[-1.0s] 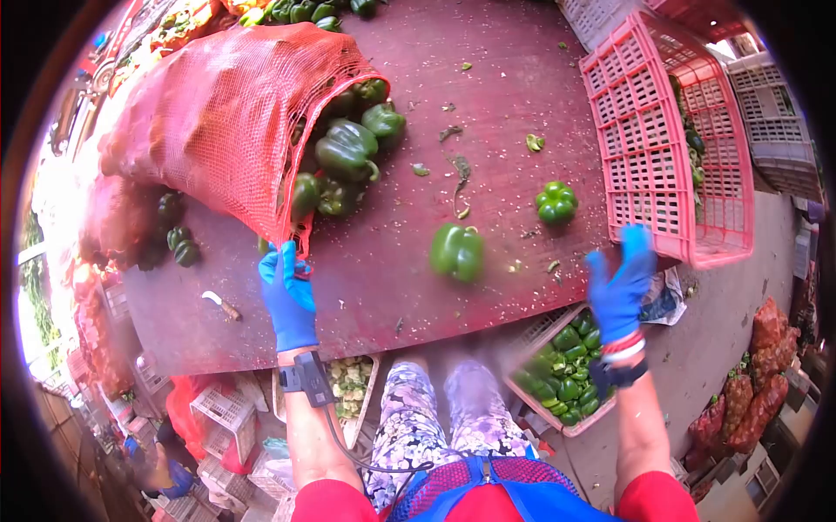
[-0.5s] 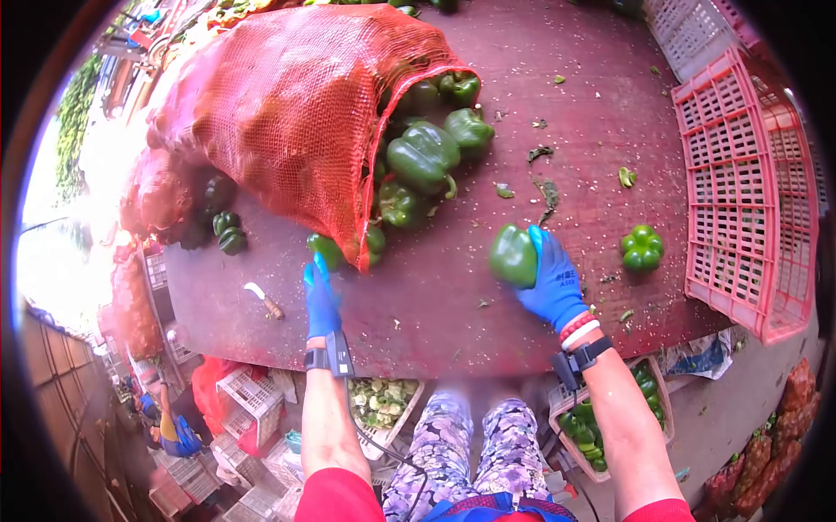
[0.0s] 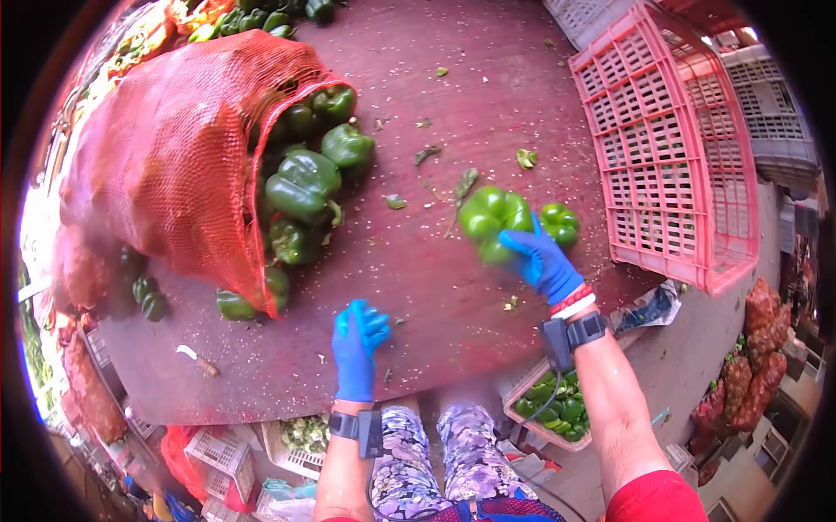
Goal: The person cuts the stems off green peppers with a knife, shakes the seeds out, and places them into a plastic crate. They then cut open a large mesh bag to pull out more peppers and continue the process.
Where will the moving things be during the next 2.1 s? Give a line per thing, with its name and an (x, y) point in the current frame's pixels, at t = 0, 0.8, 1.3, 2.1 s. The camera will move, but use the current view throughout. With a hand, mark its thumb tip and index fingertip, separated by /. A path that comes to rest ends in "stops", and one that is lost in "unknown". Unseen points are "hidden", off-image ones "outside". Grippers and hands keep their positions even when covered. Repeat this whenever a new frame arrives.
large green bell pepper: (495, 222) (518, 369) (487, 356) (560, 404)
left hand: (350, 306)/(353, 301) (471, 366)/(489, 331) (452, 343)/(462, 321) (521, 387)/(521, 377)
right hand: (505, 236)/(502, 208) (535, 373)/(523, 343) (576, 380)/(585, 376) (556, 409)/(567, 381)

